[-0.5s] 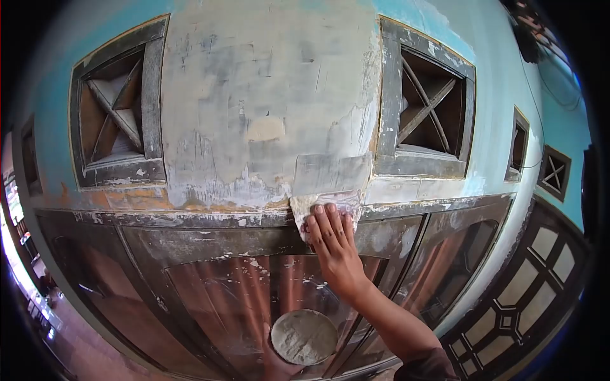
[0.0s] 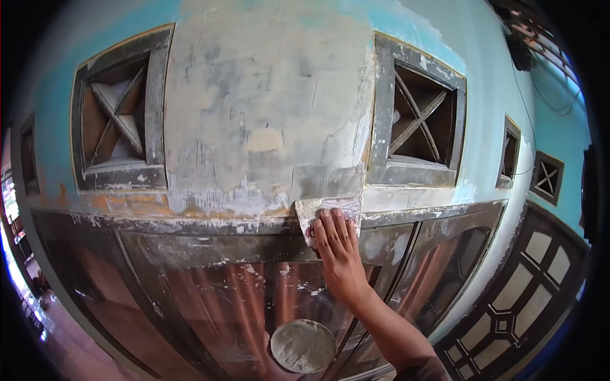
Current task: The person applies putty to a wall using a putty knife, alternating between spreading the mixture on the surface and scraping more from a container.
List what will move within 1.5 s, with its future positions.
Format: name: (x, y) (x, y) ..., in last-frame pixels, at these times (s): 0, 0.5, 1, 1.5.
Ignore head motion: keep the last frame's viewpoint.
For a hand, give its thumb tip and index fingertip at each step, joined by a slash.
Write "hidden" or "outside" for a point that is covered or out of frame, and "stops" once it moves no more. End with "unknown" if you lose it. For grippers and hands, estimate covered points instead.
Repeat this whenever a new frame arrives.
flat plastic putty scraper: (328, 213) (328, 213) (330, 173) (327, 212)
right hand: (325, 250)/(320, 218) (325, 248)/(320, 218) (323, 214)/(317, 177) (329, 246)/(325, 211)

